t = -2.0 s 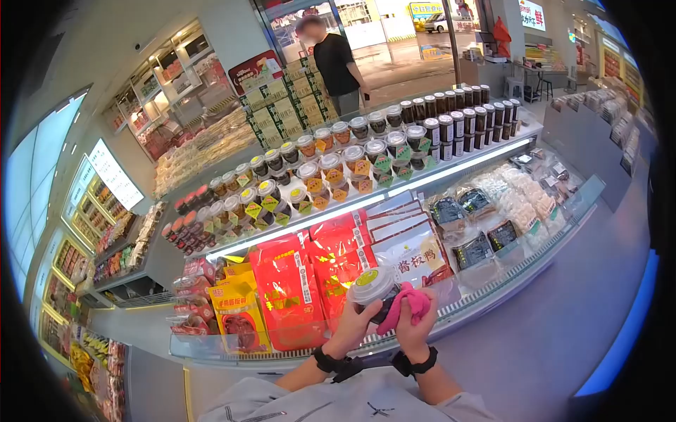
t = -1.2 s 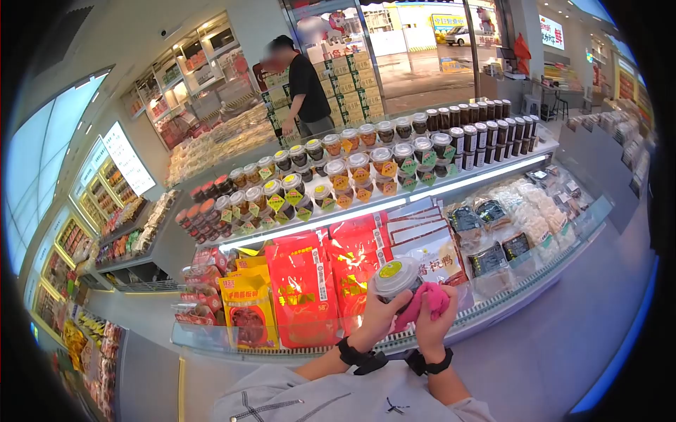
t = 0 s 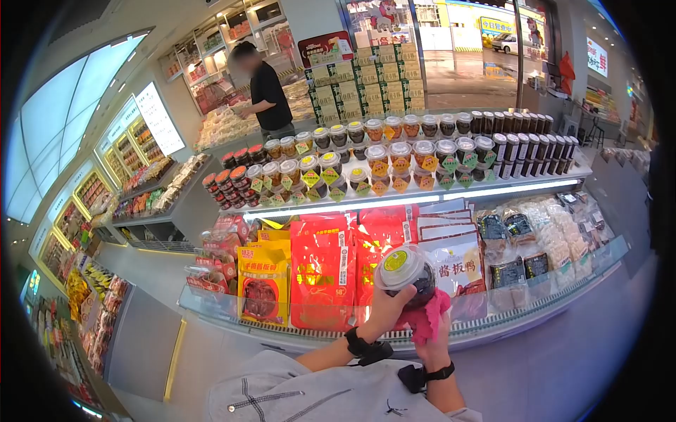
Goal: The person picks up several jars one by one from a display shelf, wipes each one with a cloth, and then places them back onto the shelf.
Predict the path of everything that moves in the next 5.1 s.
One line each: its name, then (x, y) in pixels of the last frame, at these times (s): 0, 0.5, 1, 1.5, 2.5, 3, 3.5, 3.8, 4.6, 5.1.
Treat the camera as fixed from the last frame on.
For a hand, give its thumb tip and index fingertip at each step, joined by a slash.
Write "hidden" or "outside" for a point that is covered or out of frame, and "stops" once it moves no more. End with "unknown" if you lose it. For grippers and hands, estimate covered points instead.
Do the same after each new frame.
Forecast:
pink cloth: (427, 315) (427, 320) (440, 311) (434, 314) (435, 317) (425, 328) (431, 340) (443, 345) (426, 341) (384, 333)
dark-filled jar with yellow lid sticker: (406, 275) (409, 279) (411, 292) (407, 288) (413, 290) (402, 305) (409, 324) (443, 318) (446, 312) (446, 312)
left hand: (414, 289)/(394, 262) (419, 293)/(397, 265) (415, 305)/(398, 275) (414, 301)/(395, 271) (399, 287)/(406, 273) (386, 284)/(404, 284) (409, 301)/(418, 308) (450, 297)/(452, 305) (364, 229)/(370, 233) (352, 177)/(357, 181)
right hand: (434, 305)/(429, 292) (437, 302)/(428, 294) (444, 297)/(438, 289) (440, 303)/(430, 298) (442, 301)/(430, 293) (431, 303)/(423, 305) (424, 329)/(424, 330) (449, 327)/(447, 331) (445, 324)/(441, 328) (377, 328)/(386, 329)

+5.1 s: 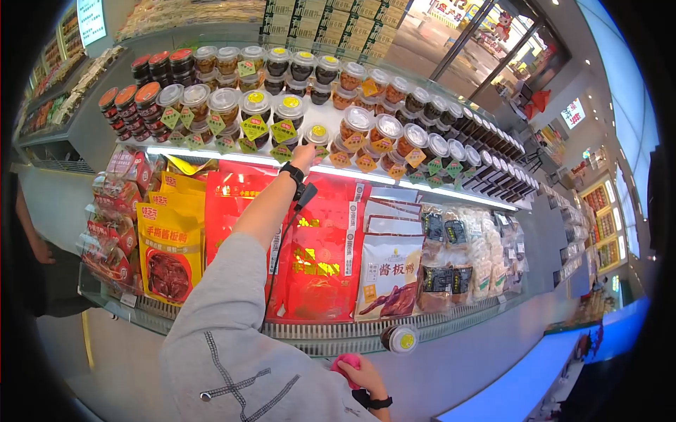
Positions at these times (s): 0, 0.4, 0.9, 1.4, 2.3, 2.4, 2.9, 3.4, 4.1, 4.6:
pink cloth: (346, 366) (339, 352) (351, 340) (351, 350) (423, 353) (413, 347) (402, 360) (372, 378) (365, 400) (392, 383)
dark-filled jar with yellow lid sticker: (316, 139) (315, 142) (313, 189) (336, 352) (384, 356) (382, 356) (379, 354) (365, 366) (345, 368) (379, 369)
left hand: (314, 139)/(316, 145) (308, 141)/(313, 152) (299, 193)/(302, 207) (322, 358)/(322, 364) (376, 362)/(380, 339) (374, 362)/(375, 339) (369, 364)/(362, 340) (375, 378)/(362, 350) (361, 380)/(334, 352) (379, 394)/(377, 354)
right hand: (341, 363)/(345, 358) (333, 350)/(339, 348) (355, 332)/(352, 327) (353, 338)/(333, 334) (405, 376)/(410, 353) (405, 366)/(401, 347) (392, 373)/(391, 361) (380, 369)/(375, 362) (371, 391)/(368, 383) (403, 375)/(395, 363)

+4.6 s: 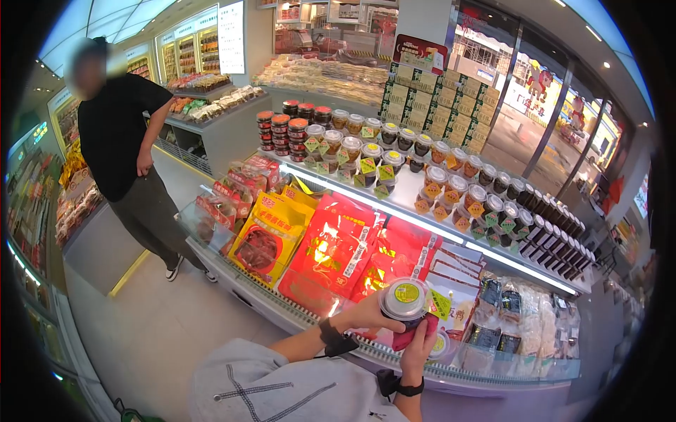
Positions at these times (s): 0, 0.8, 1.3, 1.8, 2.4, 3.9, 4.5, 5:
pink cloth: (413, 333) (423, 306) (420, 299) (400, 327) (417, 301) (405, 329) (425, 369) (434, 383)
dark-filled jar with yellow lid sticker: (407, 304) (398, 295) (394, 282) (399, 288) (390, 280) (398, 300) (393, 321) (409, 337)
left hand: (399, 330)/(409, 292) (405, 311)/(399, 277) (405, 290)/(401, 277) (404, 304)/(396, 272) (398, 289)/(391, 277) (392, 324)/(389, 274) (376, 338)/(401, 304) (385, 336)/(423, 336)
right hand: (424, 321)/(421, 312) (414, 312)/(421, 294) (391, 320)/(407, 301) (420, 313)/(408, 305) (389, 325)/(400, 306) (405, 322)/(405, 314) (427, 366)/(426, 357) (444, 379)/(442, 372)

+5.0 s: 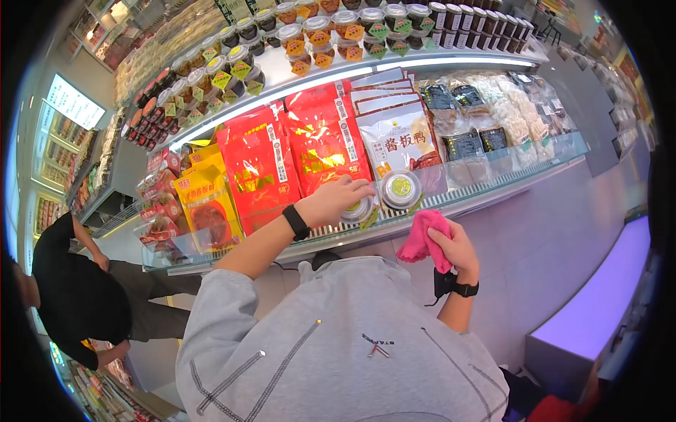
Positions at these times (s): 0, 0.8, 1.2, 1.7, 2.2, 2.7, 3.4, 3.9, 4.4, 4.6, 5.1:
pink cloth: (425, 238) (376, 249) (332, 232) (280, 117) (281, 83) (281, 84) (234, 178) (228, 205) stops
dark-filled jar with yellow lid sticker: (400, 191) (400, 191) (400, 191) (400, 191) (400, 191) (400, 191) (400, 191) (400, 191) (400, 191) (394, 192) (317, 118)
dark-filled jar with yellow lid sticker: (356, 207) (349, 208) (315, 197) (269, 93) (275, 67) stops
left hand: (337, 220)/(373, 193) (349, 229)/(358, 186) (312, 214)/(321, 170) (225, 191)/(207, 177) (227, 222)/(212, 214) (226, 219)/(213, 214) (233, 177)/(240, 162) (225, 197)/(230, 192) (226, 199)/(230, 193) (227, 200)/(231, 194) (225, 202)/(227, 198)
right hand: (431, 229)/(425, 219) (370, 225)/(375, 230) (332, 208)/(330, 220) (281, 92)/(279, 104) (282, 65)/(283, 72) (281, 66)/(279, 74) (229, 155)/(229, 163) (403, 205)/(398, 218) (390, 200)/(386, 212) (401, 197)/(398, 208) (318, 121)/(314, 131)

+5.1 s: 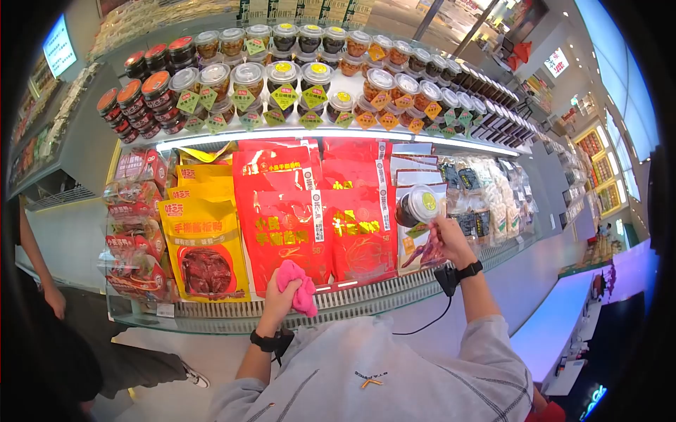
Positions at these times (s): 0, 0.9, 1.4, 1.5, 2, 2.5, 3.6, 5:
pink cloth: (297, 287) (262, 279) (261, 277) (257, 279) (273, 270) (319, 307) (483, 299) (380, 298)
dark-filled jar with yellow lid sticker: (418, 207) (348, 83) stops
dark-filled jar with yellow lid sticker: (316, 81) (316, 81) (316, 81) (315, 79) (322, 86) (349, 277) (490, 280) (403, 275)
left hand: (298, 281)/(295, 272) (260, 275)/(257, 271) (260, 272)/(254, 267) (257, 271)/(253, 266) (273, 267)/(262, 253) (330, 290)/(314, 263) (499, 306)/(474, 265) (412, 313)/(385, 264)
right hand: (434, 218)/(430, 228) (360, 82)/(355, 88) (321, 80)/(315, 88) (321, 80)/(315, 86) (329, 90)/(324, 94) (379, 277)/(385, 292) (502, 283)/(505, 258) (400, 283)/(406, 248)

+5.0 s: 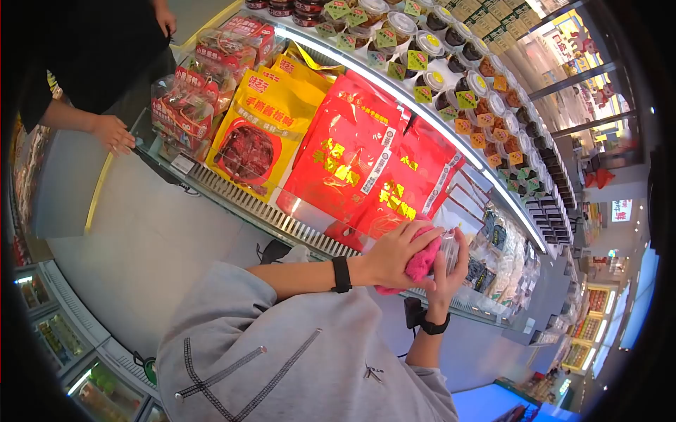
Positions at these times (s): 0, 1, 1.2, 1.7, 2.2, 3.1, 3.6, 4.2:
pink cloth: (418, 256) (444, 261) (454, 255) (436, 248) (424, 226) (448, 245) (479, 249) (461, 232)
dark-filled jar with yellow lid sticker: (444, 251) (478, 266) (482, 256) (477, 242) (489, 240) (479, 200) (472, 191) (473, 171)
left hand: (432, 287)/(442, 230) (459, 275)/(463, 237) (460, 274)/(476, 230) (473, 222)/(466, 213) (449, 193)/(447, 196) (445, 187)/(459, 186) (456, 219)/(459, 185) (478, 206)/(467, 160)
right hand: (439, 255)/(458, 232) (473, 271)/(492, 251) (477, 253)/(489, 235) (472, 250)/(491, 218) (493, 243)/(504, 214) (471, 236)/(507, 197) (487, 226)/(502, 206) (471, 217)/(473, 200)

